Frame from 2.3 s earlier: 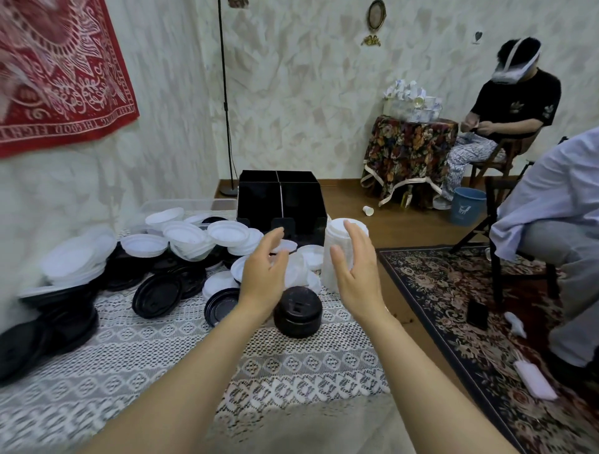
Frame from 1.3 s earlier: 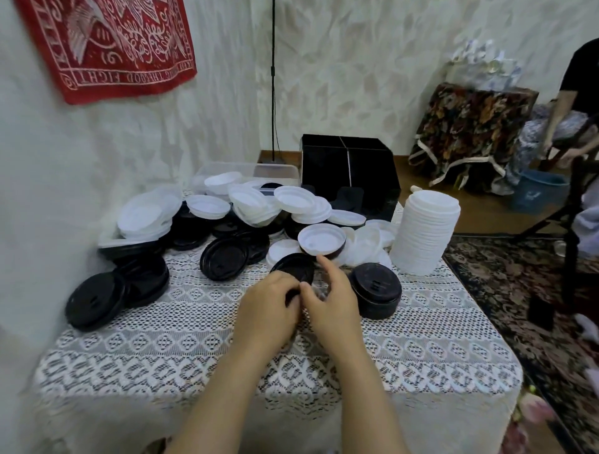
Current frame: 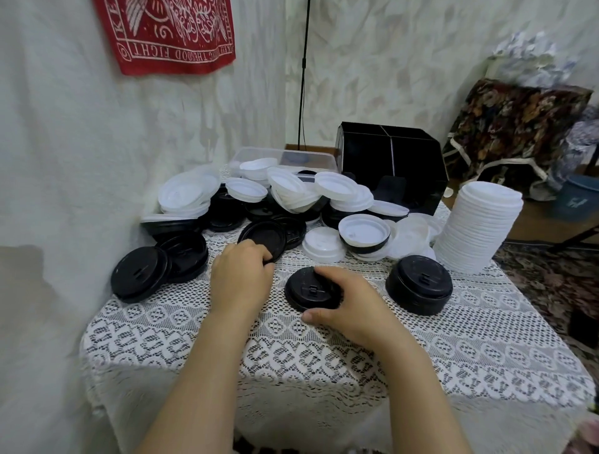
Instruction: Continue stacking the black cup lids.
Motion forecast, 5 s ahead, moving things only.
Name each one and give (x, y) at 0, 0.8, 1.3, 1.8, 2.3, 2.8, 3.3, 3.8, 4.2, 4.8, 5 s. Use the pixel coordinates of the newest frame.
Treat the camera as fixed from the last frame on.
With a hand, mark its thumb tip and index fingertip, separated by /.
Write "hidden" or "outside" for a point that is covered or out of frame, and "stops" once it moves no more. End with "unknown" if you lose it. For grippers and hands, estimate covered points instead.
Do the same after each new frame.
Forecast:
black cup lid: (263, 239) (309, 248) (328, 268) (311, 288) (310, 294) (310, 294) (310, 294) hidden hidden hidden hidden
black cup lid: hidden (262, 238) (262, 238) (262, 238) (266, 243) (307, 236) (329, 250) (314, 285) (313, 287) (315, 291) (310, 293)
left hand: (269, 255)/(270, 253) (284, 244)/(295, 235) (285, 275)/(290, 245) (264, 265)/(280, 249) (271, 247)/(270, 245) (299, 252)/(306, 225) (275, 238)/(284, 227) (290, 267)/(295, 251) (286, 279)/(298, 261) (283, 281)/(306, 277) (269, 250)/(281, 234)
right hand: (297, 318)/(310, 264) (303, 282)/(325, 218) (322, 284)/(329, 243) (301, 302)/(313, 260) (301, 303)/(314, 259) (297, 272)/(332, 210) (317, 274)/(337, 222) (305, 305)/(318, 258) (305, 300)/(316, 263) (301, 303)/(314, 263) (303, 303)/(313, 259)

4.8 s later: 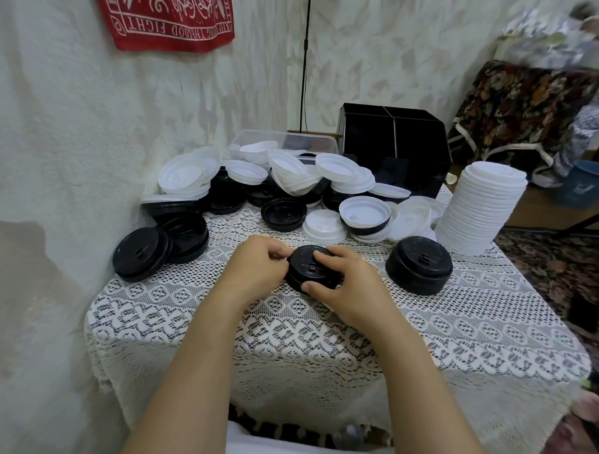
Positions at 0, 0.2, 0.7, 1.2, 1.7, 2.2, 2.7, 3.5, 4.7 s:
black cup lid: (284, 213) (284, 213) (279, 215) (273, 204) (303, 214) (331, 218) (311, 261) (305, 273) (305, 273)
black cup lid: hidden hidden hidden (276, 231) (276, 231) (276, 231) (276, 231) (273, 232) (310, 237)
left hand: (283, 262)/(306, 257) (269, 231)/(281, 215) (281, 228)/(280, 223) (272, 214)/(273, 209) (282, 207)/(310, 204) (291, 230)/(299, 221) (293, 273)/(299, 244) (263, 244)/(266, 237) (288, 231)/(290, 218)
right hand: (301, 283)/(314, 244) (303, 283)/(313, 239) (307, 280)/(322, 228) (319, 249)/(329, 219) (290, 246)/(313, 200) (318, 247)/(351, 194) (309, 285)/(319, 232) (299, 285)/(314, 235) (288, 275)/(322, 219)

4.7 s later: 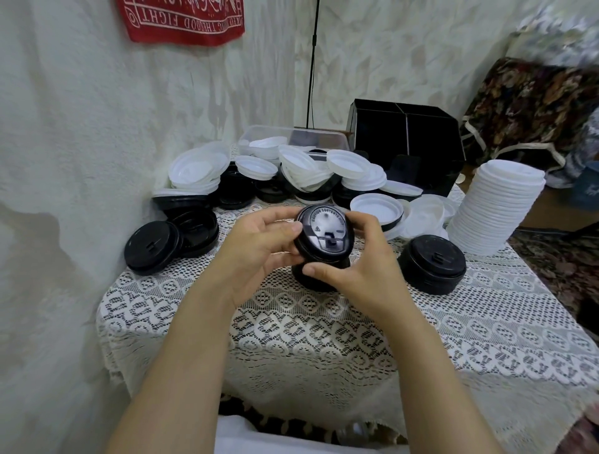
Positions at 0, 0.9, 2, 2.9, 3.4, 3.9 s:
black cup lid: (324, 233) (323, 258) (323, 265) stops
black cup lid: (197, 231) (197, 231) (189, 223) (268, 237) (259, 222) (262, 225)
left hand: (300, 226)/(302, 214) (306, 272)/(310, 227) (208, 247)/(210, 226) (270, 262)/(254, 208) (277, 237)/(243, 202) (280, 236)/(246, 199)
right hand: (300, 271)/(336, 215) (314, 285)/(323, 230) (308, 278)/(321, 232) stops

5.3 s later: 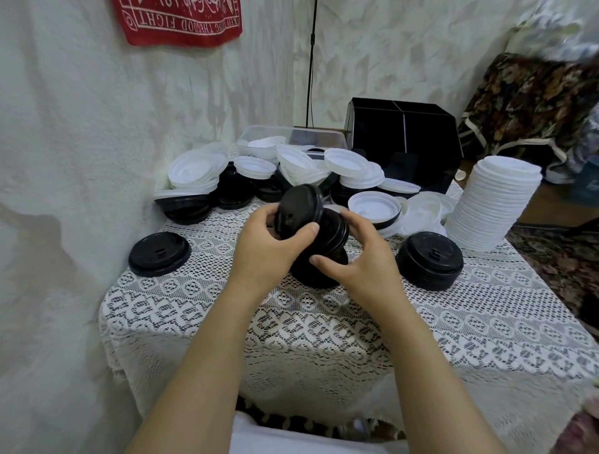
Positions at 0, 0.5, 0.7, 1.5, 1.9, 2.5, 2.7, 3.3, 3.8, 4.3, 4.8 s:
black cup lid: (299, 212) (324, 233) (317, 238) (334, 218) (324, 245) (321, 254) (320, 255) (320, 255) hidden hidden hidden
black cup lid: (245, 231) (245, 231) (245, 231) (245, 231) (245, 231) (245, 231) (245, 231) (272, 217) (322, 242) (321, 252) (318, 259)
left hand: (314, 225)/(295, 208) (275, 204)/(269, 189) (293, 214)/(307, 208) (295, 225)/(283, 196) (304, 260)/(312, 222) (304, 264)/(314, 243) (287, 248)/(296, 230) (294, 247)/(259, 193) (329, 268)/(311, 210) (323, 275)/(314, 220) (269, 232)/(267, 201)
right hand: (311, 260)/(332, 212) (318, 262)/(335, 212) (319, 272)/(329, 215) (329, 248)/(347, 196) (331, 272)/(326, 224) (314, 272)/(319, 232) (313, 273)/(319, 232) (313, 273)/(322, 226) (338, 259)/(343, 218) (334, 269)/(336, 232) (325, 271)/(337, 237)

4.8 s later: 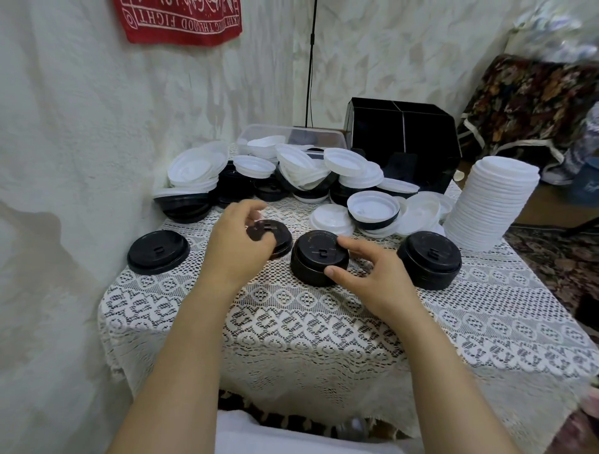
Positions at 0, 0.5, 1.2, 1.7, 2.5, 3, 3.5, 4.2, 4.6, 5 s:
black cup lid: (271, 237) (265, 208) (328, 213) (325, 217) (323, 243) (321, 249) (320, 251) (320, 251) (320, 251) hidden
black cup lid: (158, 252) (158, 252) (158, 252) (158, 252) (158, 252) (158, 252) (158, 252) (190, 235) (244, 221) (319, 237)
left hand: (268, 230)/(267, 200) (286, 219)/(243, 185) (309, 224)/(302, 207) (316, 245)/(319, 215) (306, 264)/(307, 225) (311, 261)/(310, 229) (294, 250)/(298, 227) (213, 249)/(191, 227) (263, 238)/(235, 199) (335, 257)/(315, 209)
right hand: (324, 270)/(336, 236) (328, 258)/(341, 221) (303, 249)/(344, 192) (305, 249)/(347, 187) (328, 271)/(328, 220) (317, 269)/(322, 228) (315, 269)/(321, 228) (315, 269)/(321, 228) (316, 269)/(321, 228) (325, 263)/(343, 207)

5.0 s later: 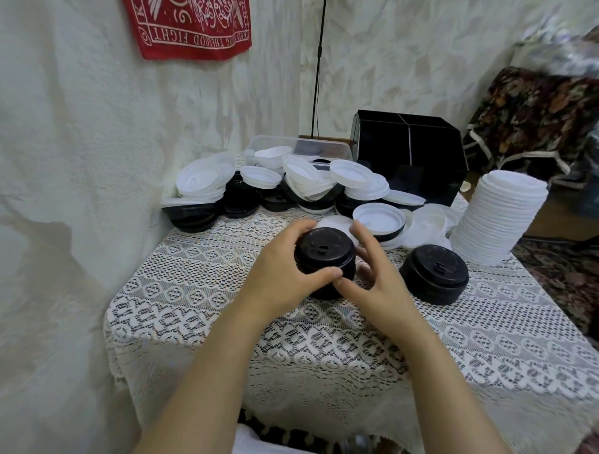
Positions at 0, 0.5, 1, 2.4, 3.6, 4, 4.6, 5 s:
black cup lid: (325, 251) (327, 258) (324, 261) (460, 241) (474, 262) (474, 265) (470, 272) (501, 265)
stack of black cup lids: (435, 274) (435, 274) (435, 274) (435, 274) (451, 297) (450, 300) (448, 301) (475, 291)
left hand: (341, 270)/(321, 222) (341, 274)/(322, 232) (320, 282)/(317, 245) (422, 275)/(418, 218) (441, 293)/(435, 231) (442, 284)/(434, 238) (436, 297)/(429, 241) (451, 305)/(457, 234)
right hand: (330, 276)/(349, 220) (341, 267)/(335, 236) (338, 268)/(330, 236) (430, 281)/(469, 223) (441, 305)/(466, 239) (448, 288)/(466, 241) (442, 304)/(468, 253) (454, 312)/(495, 248)

